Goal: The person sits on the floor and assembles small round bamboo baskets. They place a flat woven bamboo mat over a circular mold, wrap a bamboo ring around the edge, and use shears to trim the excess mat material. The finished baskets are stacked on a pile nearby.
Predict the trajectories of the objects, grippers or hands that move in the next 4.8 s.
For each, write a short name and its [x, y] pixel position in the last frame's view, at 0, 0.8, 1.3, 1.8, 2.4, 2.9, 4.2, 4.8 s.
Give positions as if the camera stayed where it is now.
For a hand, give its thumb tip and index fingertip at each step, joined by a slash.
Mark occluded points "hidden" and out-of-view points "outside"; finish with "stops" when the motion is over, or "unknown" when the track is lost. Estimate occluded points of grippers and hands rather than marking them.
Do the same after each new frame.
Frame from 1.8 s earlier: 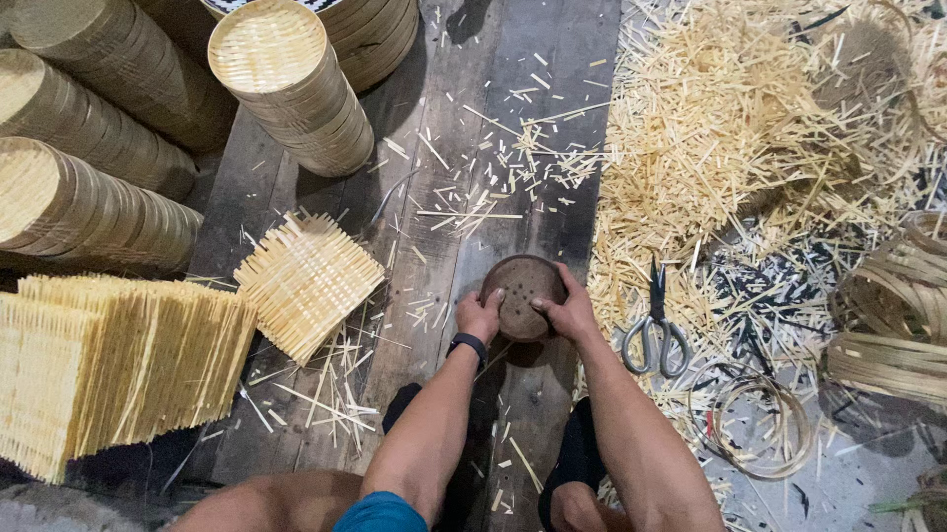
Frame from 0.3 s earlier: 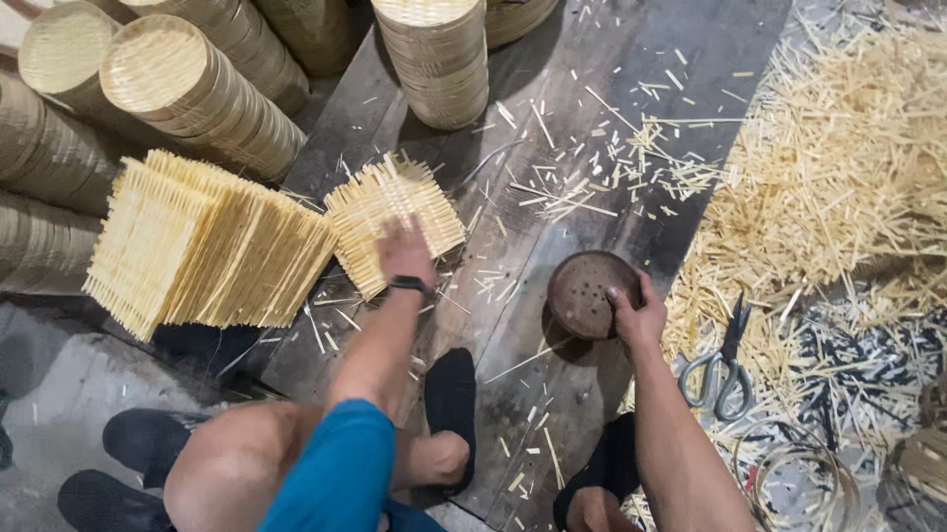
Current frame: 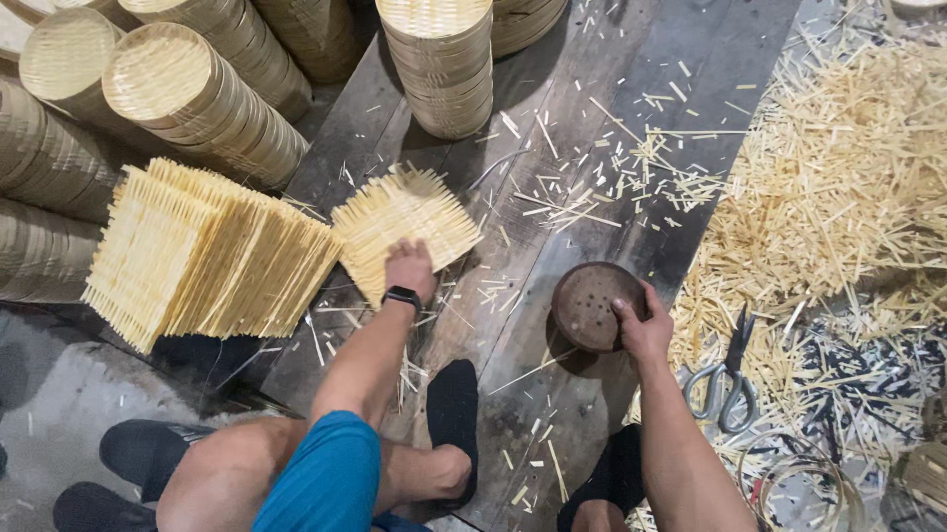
woven bamboo mat: [405, 229] [451, 208] [615, 306] [599, 298] [599, 304] [606, 307] stops
thin bamboo ring: [806, 495] [806, 495] [806, 495] [806, 495] [837, 513] [729, 338] [657, 301] [648, 309]
left hand: [422, 268]/[417, 240] [437, 229]/[443, 229] [589, 364]/[612, 333] [558, 291]/[549, 281] [571, 295]/[541, 263] [676, 298]/[681, 276] [609, 251]/[619, 282] [594, 251]/[583, 278]
right hand: [616, 304]/[638, 283] [624, 300]/[646, 284] [643, 322]/[652, 314] [635, 316]/[646, 313] [766, 463]/[785, 467] [733, 343]/[732, 339] [753, 308]/[715, 303] [727, 307]/[704, 341]

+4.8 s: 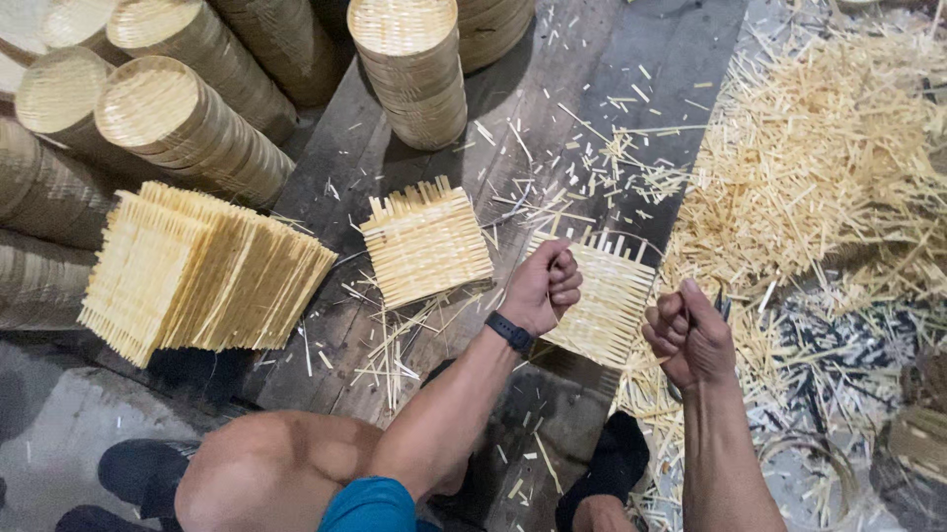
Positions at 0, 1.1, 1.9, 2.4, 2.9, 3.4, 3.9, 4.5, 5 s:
thin bamboo ring: [621, 288] [576, 297] [576, 297] [576, 298] [586, 298] [586, 298] [586, 297] [583, 295] [579, 294]
left hand: [566, 238]/[558, 264] [535, 277]/[528, 271] [537, 273]/[531, 272] [538, 277]/[532, 272] [591, 256]/[592, 253] [590, 253]/[589, 252] [591, 252]/[590, 252] [589, 249]/[588, 250] [583, 252]/[577, 254]
right hand: [692, 278]/[675, 312] [621, 306]/[628, 300] [616, 311]/[625, 308] [617, 313]/[624, 310] [560, 336]/[558, 345] [564, 334]/[564, 341] [565, 339]/[559, 353] [590, 328]/[584, 333] [612, 255]/[607, 267]

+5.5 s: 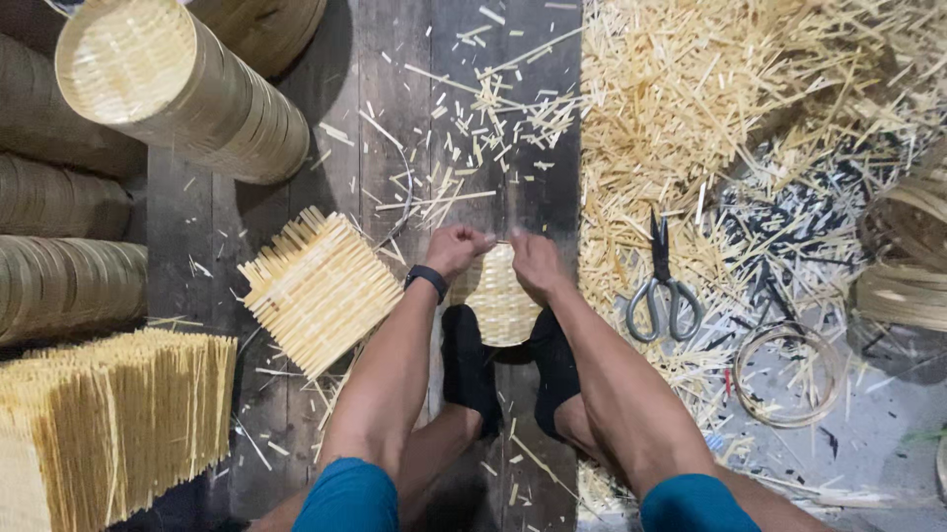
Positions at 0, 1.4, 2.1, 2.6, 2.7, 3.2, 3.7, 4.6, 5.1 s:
round wooden mold: hidden [565, 296] [532, 294] [541, 293] [540, 294] [534, 291] [549, 276] [544, 273] [541, 270]
woven bamboo mat: [500, 294] [579, 308] [564, 315] [575, 312] [574, 312] [568, 311] [579, 302] [570, 302] [566, 299]
thin bamboo ring: [500, 294] [565, 299] [531, 297] [540, 296] [539, 296] [534, 294] [548, 279] [544, 274] [540, 273]
straw hand broom: hidden [879, 122] [843, 68] outside outside [860, 114] stops
bundle of bamboo rings: hidden outside outside outside outside outside outside outside [938, 425]
left hand: [493, 240]/[482, 246] [539, 332]/[559, 320] [542, 333]/[531, 278] [547, 332]/[539, 275] [545, 332]/[536, 274] [545, 322]/[530, 271] [554, 308]/[536, 254] [542, 313]/[529, 255] [540, 305]/[529, 250]
right hand: [518, 230]/[519, 246] [744, 347]/[750, 344] [708, 172]/[716, 174] [932, 179]/[900, 173] outside/[925, 176] [782, 229]/[848, 216] [712, 281]/[749, 267] [938, 205]/outside [848, 421]/[875, 435]

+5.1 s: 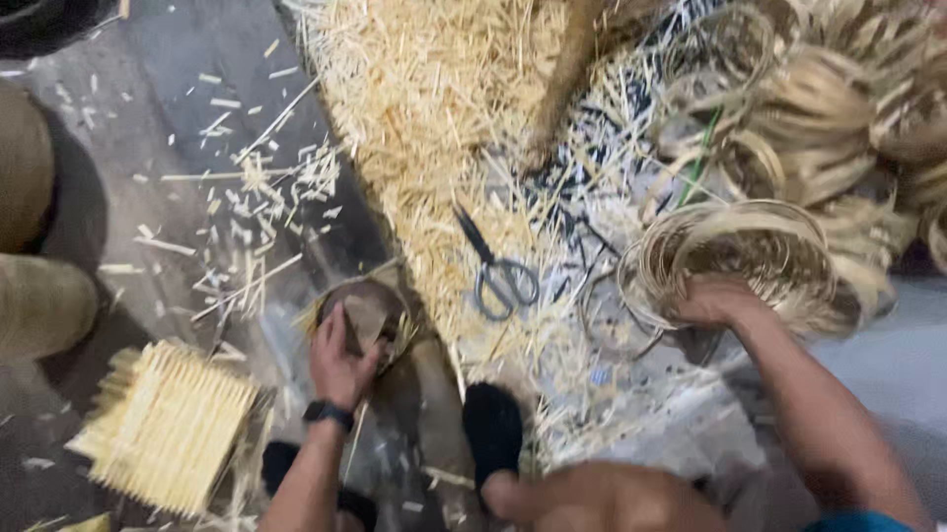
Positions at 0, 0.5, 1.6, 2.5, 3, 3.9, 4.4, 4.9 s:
round wooden mold: [363, 318] [362, 317] [358, 325] [361, 330] [361, 334] stops
woven bamboo mat: [402, 328] [400, 321] [340, 286] [335, 302] [340, 305] [345, 313] stops
thin bamboo ring: [363, 321] [362, 318] [358, 325] [359, 333] [362, 335] [360, 345] stops
bundle of bamboo rings: [732, 269] [698, 335] [511, 388] stops
metal shears: [491, 266] [491, 266] [480, 288] [442, 284] [427, 291] [435, 289] [453, 303] [425, 298]
left hand: [379, 348]/[339, 307] [384, 337]/[337, 296] [366, 360]/[338, 304] [384, 362]/[345, 309] [394, 349]/[341, 313] [387, 362]/[337, 320] [395, 349]/[324, 328] [391, 356]/[326, 325]
right hand: [665, 306]/[693, 303] [674, 370]/[704, 350] [475, 314]/[500, 297] [458, 290]/[468, 274] [446, 300]/[462, 276] [457, 293]/[468, 286] [453, 316]/[481, 287] [439, 315]/[462, 291]

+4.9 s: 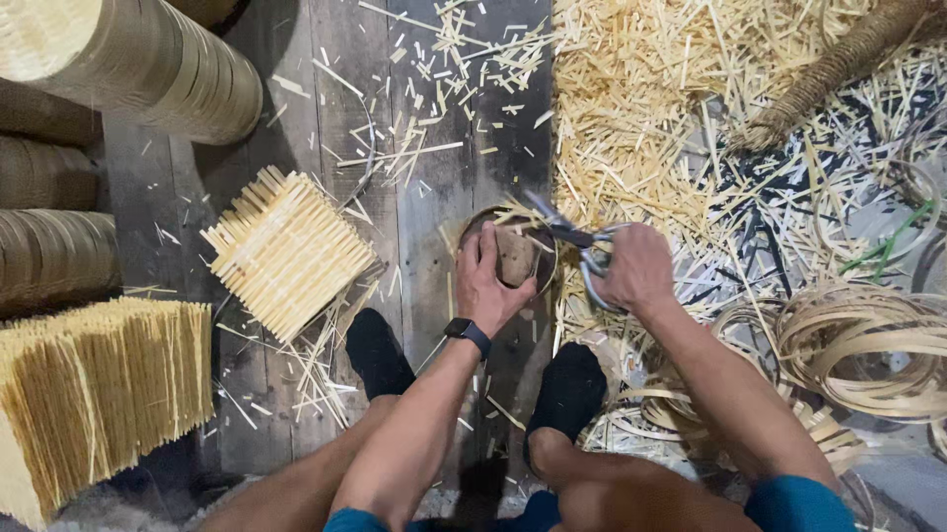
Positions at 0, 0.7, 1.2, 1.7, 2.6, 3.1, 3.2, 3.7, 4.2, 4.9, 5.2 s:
round wooden mold: [509, 253] [501, 252] [509, 262] [503, 266] [516, 276] [513, 274] [516, 275] [525, 273] [527, 283] [629, 275] [600, 286]
woven bamboo mat: [512, 216] [492, 206] hidden hidden hidden hidden hidden hidden hidden [488, 272] [476, 253]
thin bamboo ring: [509, 256] [501, 255] [507, 263] [504, 267] [513, 274] [513, 274] [516, 275] [523, 275] [521, 281] [488, 272] [476, 253]
metal shears: [586, 241] [586, 238] [586, 241] [584, 243] [647, 224] stops
left hand: [529, 281]/[485, 220] [529, 279]/[477, 220] [520, 302]/[521, 230] [508, 304]/[536, 249] [491, 246]/[485, 231] [473, 258]/[465, 255] [474, 276]/[469, 282] [490, 298]/[492, 307] [491, 304]/[489, 301] [455, 244]/[439, 231] [512, 292]/[513, 268]
right hand: [588, 265]/[624, 252] [583, 260]/[619, 243] [601, 252]/[617, 238] [596, 257]/[618, 255] [556, 256]/[560, 249] [558, 273]/[566, 273] [562, 281]/[565, 286] [565, 293]/[568, 300] [560, 299]/[586, 265] [646, 281]/[646, 249] [621, 294]/[617, 267]

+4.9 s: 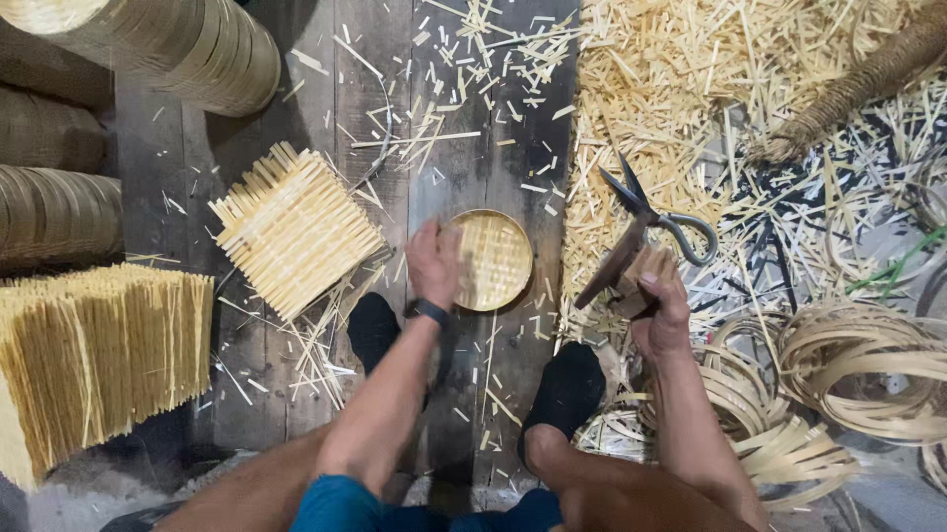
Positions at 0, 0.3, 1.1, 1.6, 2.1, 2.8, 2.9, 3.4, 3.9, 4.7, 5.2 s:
round wooden mold: [627, 270] [597, 280] [496, 285] [498, 289] [516, 275] [490, 290] [500, 291] hidden hidden hidden hidden
woven bamboo mat: [487, 260] [476, 240] outside outside outside hidden hidden hidden hidden hidden hidden
thin bamboo ring: [487, 260] [476, 240] outside outside outside hidden hidden hidden hidden hidden hidden
woven bamboo mat: [296, 232] [296, 232] [296, 232] [296, 232] [296, 232] [268, 246] [237, 245] [468, 278] [485, 271] [492, 266] [505, 268]
left hand: [455, 230]/[439, 216] [510, 281]/[512, 257] [44, 29]/[47, 20] [53, 46]/[52, 11] [207, 133]/[165, 83] [303, 280]/[301, 275] [274, 266]/[268, 251] [477, 350]/[487, 328] [442, 275]/[431, 259] [450, 277]/[416, 253] [443, 250]/[380, 218]
right hand: [644, 276]/[646, 246] [618, 288]/[615, 262] [486, 320]/[497, 263] [486, 322]/[499, 265] [514, 283]/[539, 248] [529, 261]/[537, 261] [532, 261]/[534, 256] [578, 266]/[570, 255] [542, 278]/[553, 269] [785, 303]/[806, 301] [930, 390]/[937, 384]

